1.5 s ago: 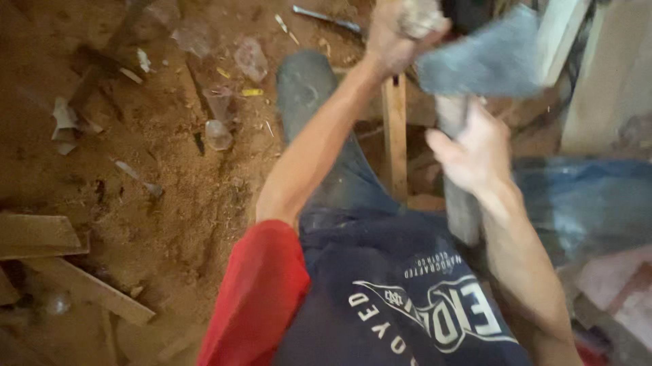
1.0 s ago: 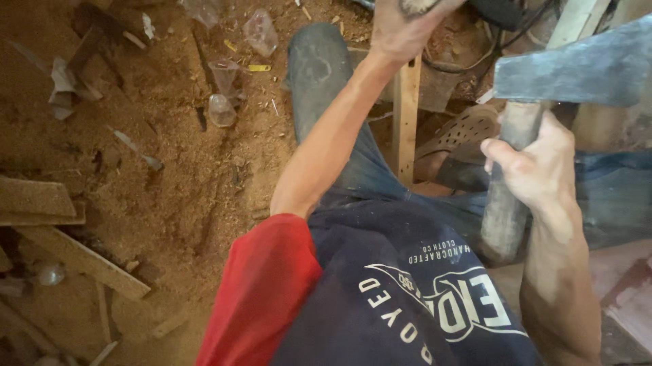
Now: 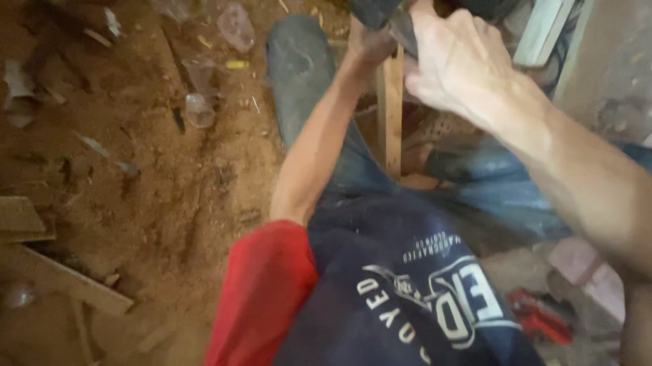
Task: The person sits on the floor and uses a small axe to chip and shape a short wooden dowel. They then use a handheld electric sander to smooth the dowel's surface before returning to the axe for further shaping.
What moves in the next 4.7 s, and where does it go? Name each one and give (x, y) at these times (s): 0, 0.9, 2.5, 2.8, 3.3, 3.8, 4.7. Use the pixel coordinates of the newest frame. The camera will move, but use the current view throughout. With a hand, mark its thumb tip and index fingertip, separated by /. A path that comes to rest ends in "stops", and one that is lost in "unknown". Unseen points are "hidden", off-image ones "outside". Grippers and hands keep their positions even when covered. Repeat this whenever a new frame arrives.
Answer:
small axe with wooden handle: (405, 33) (528, 54) (432, 38) (459, 43) (407, 40) (524, 54) (428, 56)
left hand: (405, 22)/(397, 3) (419, 4)/outside (410, 16)/(411, 5) (414, 12)/(408, 13) (407, 20)/(403, 2) unknown
right hand: (417, 65)/(430, 14) (492, 69)/(533, 17) (428, 51)/(430, 22) (440, 51)/(446, 24) (433, 70)/(436, 43) (487, 60)/(523, 22) (425, 73)/(440, 36)

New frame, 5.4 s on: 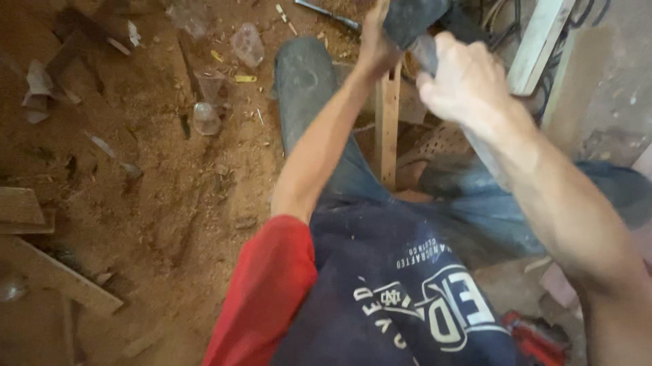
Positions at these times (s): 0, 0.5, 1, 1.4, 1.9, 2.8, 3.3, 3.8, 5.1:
small axe with wooden handle: (430, 56) (498, 59) (427, 67) (443, 67) (493, 57) (419, 107) (445, 86) (515, 105) (456, 89)
chisel with frayed pale handle end: hidden (393, 23) hidden hidden hidden (397, 63) (392, 11) (395, 12) (405, 30)
left hand: (409, 19)/outside (421, 28)/(412, 22) (412, 39)/(407, 24) (422, 44)/(413, 21) (427, 16)/(419, 12) (420, 61)/(413, 54) (415, 21)/(403, 9) (424, 5)/(411, 7) (428, 40)/(423, 17)
right hand: (426, 72)/(445, 47) (473, 77)/(505, 32) (423, 86)/(442, 66) (430, 78)/(446, 55) (466, 69)/(497, 39) (422, 119)/(437, 99) (430, 105)/(450, 84) (488, 109)/(502, 100) (425, 89)/(442, 79)

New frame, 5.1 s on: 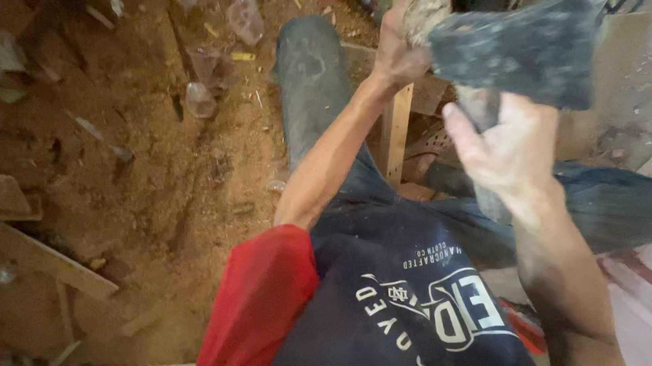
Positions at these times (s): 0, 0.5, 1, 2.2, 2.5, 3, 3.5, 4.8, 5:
small axe with wooden handle: (483, 107) (502, 97) (458, 75) (444, 86) (442, 80) (449, 114) (479, 107) (485, 151) (490, 153)
chisel with frayed pale handle end: (424, 22) (426, 19) hidden hidden hidden (415, 53) hidden outside (438, 4)
left hand: (449, 35)/(446, 9) (444, 25)/(430, 1) (445, 32)/(441, 7) (409, 44)/(402, 28) (420, 53)/(415, 32) (433, 49)/(427, 24) (422, 55)/(420, 42) outside (472, 26)/(453, 16)
right hand: (449, 104)/(468, 93) (451, 99)/(468, 84) (446, 93)/(470, 69) (427, 90)/(452, 43) (425, 102)/(457, 84) (442, 123)/(464, 103) (451, 104)/(482, 99) (463, 154)/(470, 148) (466, 157)/(472, 148)

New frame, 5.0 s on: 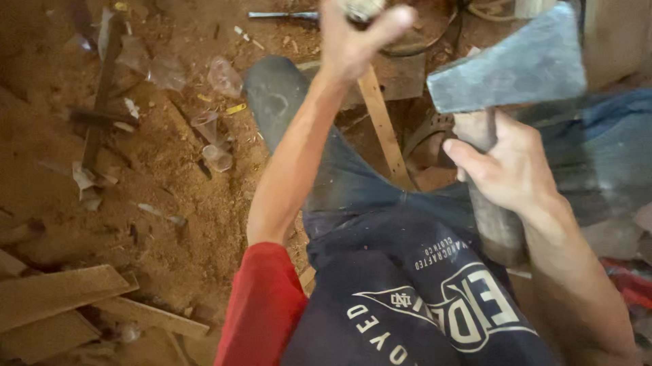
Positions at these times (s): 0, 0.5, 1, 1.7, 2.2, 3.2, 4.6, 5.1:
small axe with wooden handle: (479, 130) (409, 105) (480, 109) (469, 95) (422, 91) (512, 128) (400, 113) (395, 101)
chisel with frayed pale handle end: (361, 10) (378, 50) (384, 4) (346, 24) (369, 17) outside (370, 53) (308, 4)
left hand: (401, 16)/(383, 12) (391, 56)/(390, 49) (424, 1)/outside (384, 19)/(365, 29) (392, 39)/(388, 24) outside (404, 55)/(393, 44) (350, 13)/(342, 20)
right hand: (453, 143)/(459, 131) (401, 123)/(417, 98) (450, 122)/(464, 116) (441, 105)/(461, 88) (404, 103)/(420, 93) (477, 137)/(481, 132) (397, 124)/(411, 113) (395, 134)/(411, 118)

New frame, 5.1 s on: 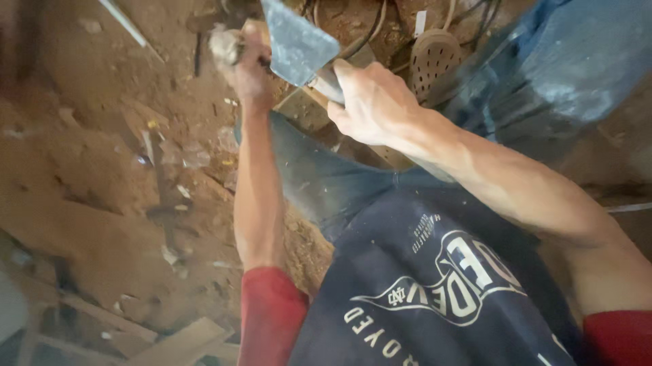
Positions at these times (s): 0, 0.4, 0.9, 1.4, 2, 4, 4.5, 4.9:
small axe with wooden handle: (326, 81) (353, 85) (335, 99) (394, 61) (347, 77) (385, 55) (339, 92) (381, 45)
chisel with frayed pale handle end: (230, 48) (271, 69) (282, 56) (293, 41) (314, 47) (288, 39) (306, 60) (246, 62)
left hand: (265, 36)/(262, 45) (297, 57)/(301, 47) (332, 81)/(323, 77) (322, 26)/(310, 31) (343, 59)/(327, 24) (310, 16)/(298, 26) (319, 34)/(310, 28) unknown
right hand: (341, 107)/(349, 88) (345, 108)/(358, 67) (351, 114)/(352, 94) (373, 79)/(384, 63) (334, 89)/(348, 63) (364, 77)/(372, 68) (331, 102)/(329, 69) (368, 72)/(370, 63)

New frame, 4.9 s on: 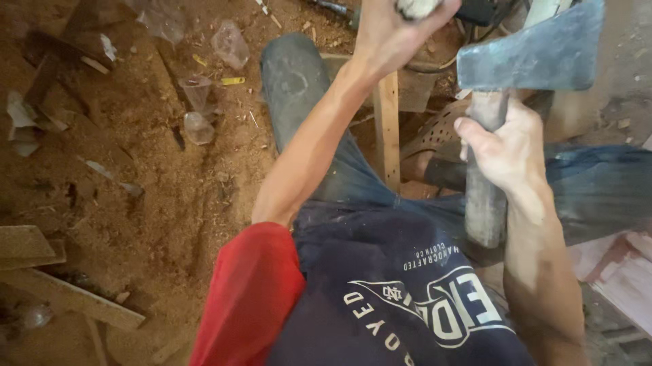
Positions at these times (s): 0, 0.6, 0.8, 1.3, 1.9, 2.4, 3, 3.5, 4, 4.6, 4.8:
small axe with wooden handle: (489, 114) (448, 116) (438, 120) (437, 118) (439, 134) (504, 167) (493, 169) (505, 159) (434, 110) (506, 123) (442, 101)
chisel with frayed pale handle end: (340, 13) outside stops
steel chisel with orange-tan handle end: (336, 9) (336, 9) outside outside (378, 5) (415, 58) (429, 53) (430, 57) (414, 58) (433, 51) (422, 45)
right hand: (460, 125)/(465, 119) (428, 98)/(428, 100) (417, 102)/(418, 106) (414, 103)/(418, 108) (419, 113)/(422, 117) (481, 155)/(485, 149) (468, 169)/(476, 157) (466, 158)/(495, 118) (430, 124)/(443, 98) (465, 114)/(502, 76) (431, 118)/(441, 98)

